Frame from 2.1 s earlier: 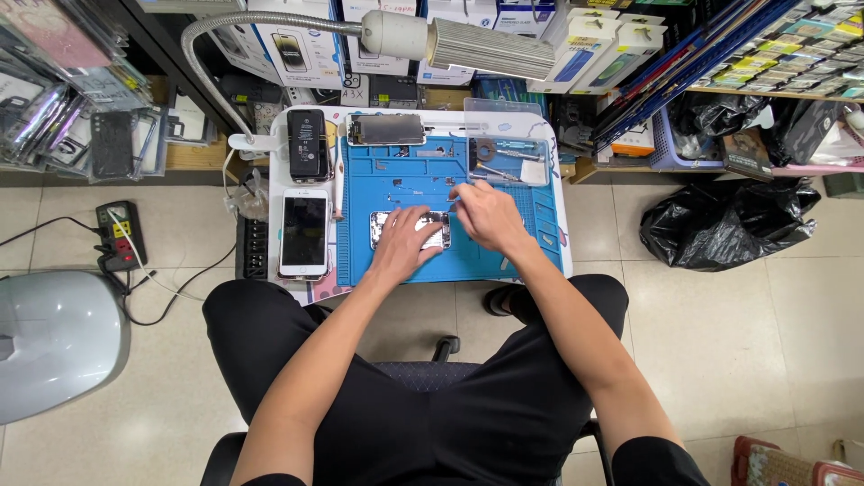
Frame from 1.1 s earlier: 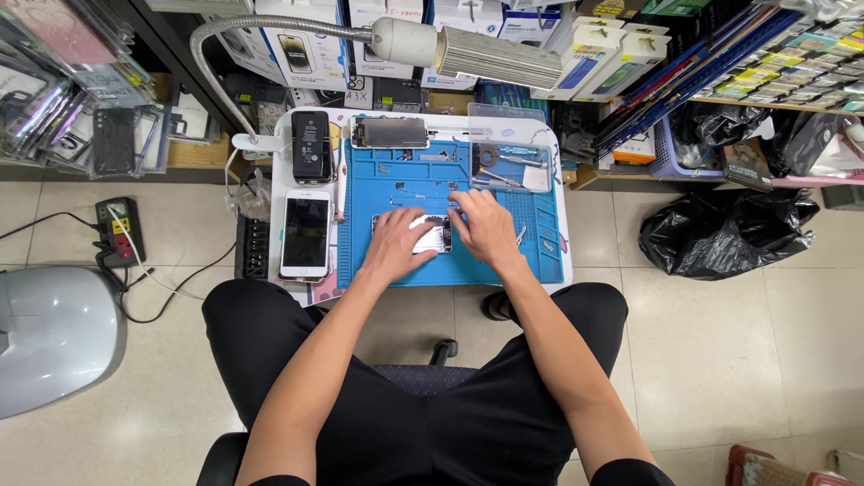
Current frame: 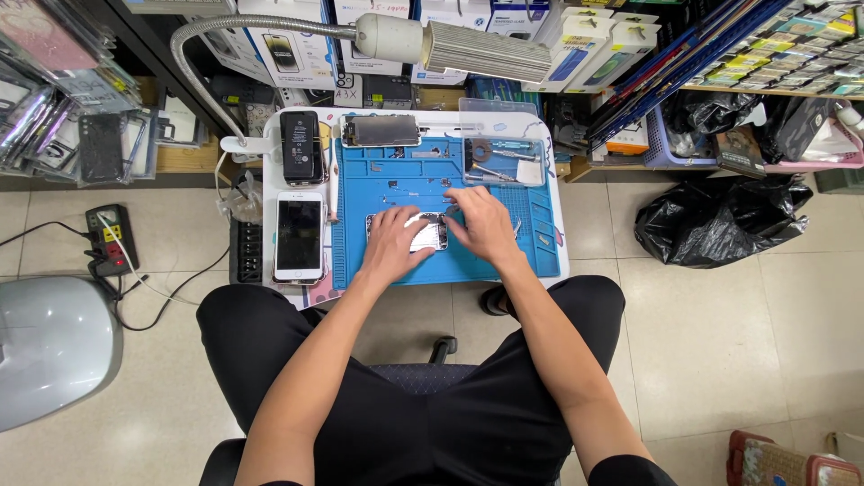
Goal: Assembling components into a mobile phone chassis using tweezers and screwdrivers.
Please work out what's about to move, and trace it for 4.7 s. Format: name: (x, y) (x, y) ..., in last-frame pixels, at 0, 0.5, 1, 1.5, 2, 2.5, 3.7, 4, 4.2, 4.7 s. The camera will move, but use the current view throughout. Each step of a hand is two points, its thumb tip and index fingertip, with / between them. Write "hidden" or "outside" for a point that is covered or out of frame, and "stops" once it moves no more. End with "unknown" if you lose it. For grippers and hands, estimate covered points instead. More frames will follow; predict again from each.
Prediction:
silver precision screwdriver: (452, 208) (452, 204) (459, 203) (465, 199) (466, 201) (467, 199) (504, 167) stops
metal tweezers: (517, 228) (517, 228) (517, 228) (517, 228) (517, 228) (517, 228) (517, 228) (504, 248) (508, 251) (477, 208)
left hand: (431, 251)/(426, 224) (430, 251)/(426, 225) (430, 251)/(425, 224) (432, 252)/(425, 223) (430, 227)/(428, 221) (429, 220)/(431, 219) (424, 216)/(427, 215) (430, 219)/(432, 218) stops
right hand: (451, 217)/(447, 198) (452, 214)/(448, 195) (454, 213)/(455, 191) (457, 207)/(465, 183) (452, 206)/(464, 186) (454, 201)/(468, 184) (513, 180)/(513, 177) (515, 234)/(521, 235) (515, 237)/(518, 236) (499, 202)/(491, 183)

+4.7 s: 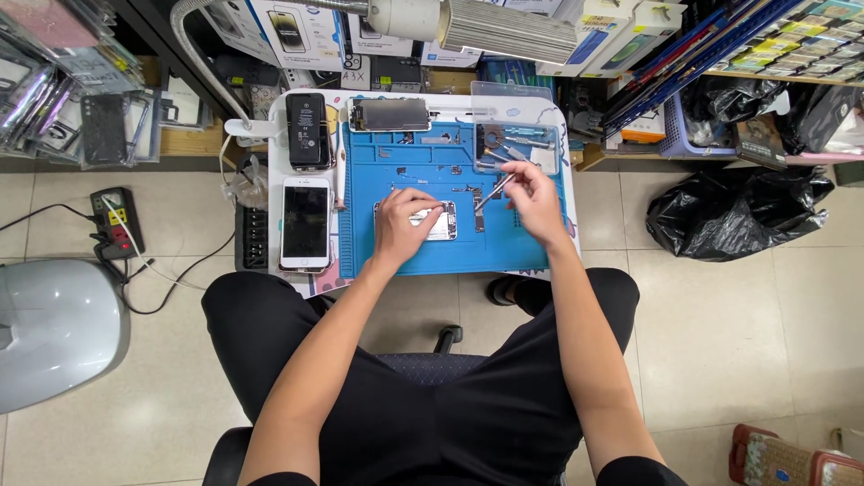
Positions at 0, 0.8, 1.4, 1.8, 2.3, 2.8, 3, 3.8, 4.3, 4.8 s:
metal tweezers: (494, 192) (485, 196) (484, 206) (482, 206) (478, 205) (478, 207) (478, 204) (486, 192) (528, 199) (532, 208)
left hand: (439, 209)/(441, 207) (437, 207)/(442, 203) (437, 204)/(442, 202) (438, 205)/(442, 202) (436, 205)/(442, 202) (436, 206)/(441, 202) (434, 206)/(441, 201) (439, 210)/(442, 205) (443, 234)/(440, 210) (442, 234)/(442, 213)
right hand: (509, 188)/(501, 169) (463, 200)/(465, 195) (456, 207)/(457, 205) (456, 207)/(455, 207) (455, 207)/(453, 207) (455, 206)/(452, 207) (454, 204)/(454, 201) (466, 197)/(462, 200) (513, 199)/(510, 201) (516, 211)/(514, 215)

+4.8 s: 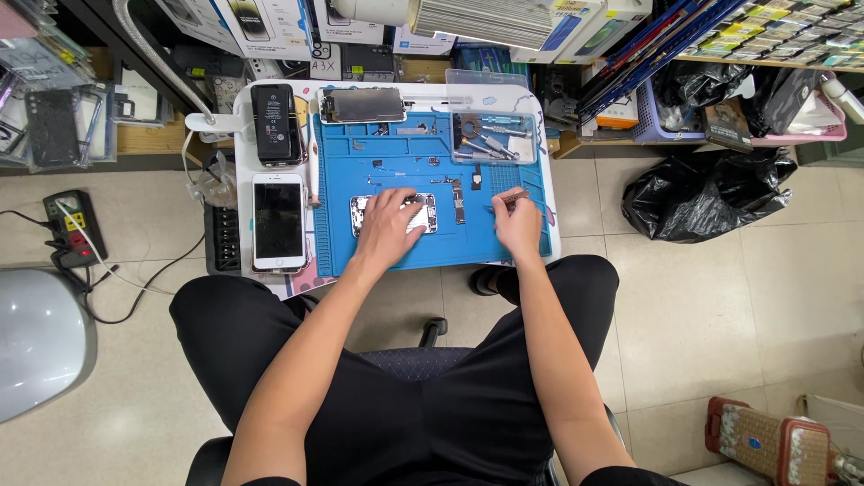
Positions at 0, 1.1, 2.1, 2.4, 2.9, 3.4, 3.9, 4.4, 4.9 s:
silver precision screwdriver: (498, 147) (498, 147) (498, 147) (498, 147) (498, 147) (498, 147) (501, 141) (524, 136) (472, 193)
metal tweezers: (513, 198) (504, 207) (510, 204) (516, 196) (495, 231) (485, 204) stops
right hand: (497, 201)/(495, 205) (488, 213)/(490, 213) (493, 209)/(495, 210) (508, 203)/(509, 202) (507, 231)/(500, 222) (513, 179)/(509, 176) (510, 148)/(513, 146) (514, 139)/(518, 135) (468, 193)/(470, 191)

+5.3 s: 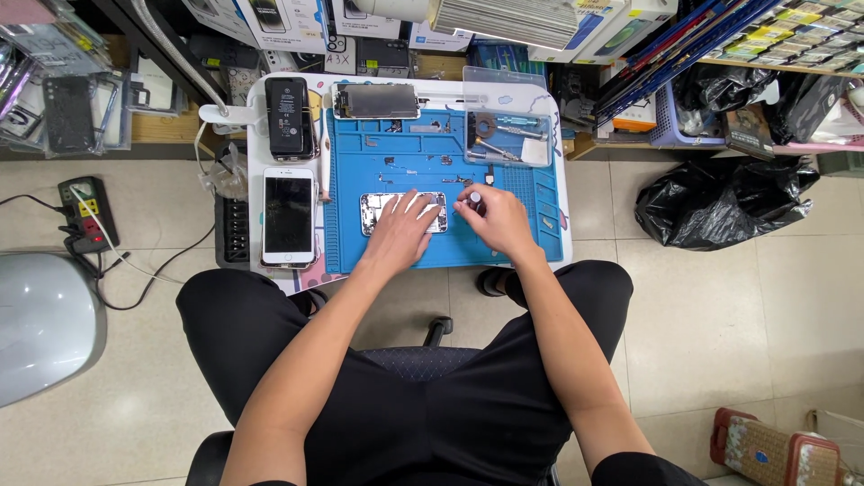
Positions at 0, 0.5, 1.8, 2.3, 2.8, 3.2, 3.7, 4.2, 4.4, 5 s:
silver precision screwdriver: (474, 200) (467, 187) (462, 188) (458, 189) (458, 193) (456, 195) (456, 188) (452, 193) (453, 193) (454, 184)
right hand: (462, 207)/(461, 203) (452, 190)/(455, 192) (448, 191)/(451, 191) (447, 193)/(450, 194) (446, 195)/(453, 183) (449, 195)/(454, 188) (447, 191)/(458, 186) (448, 188)/(453, 185) stops

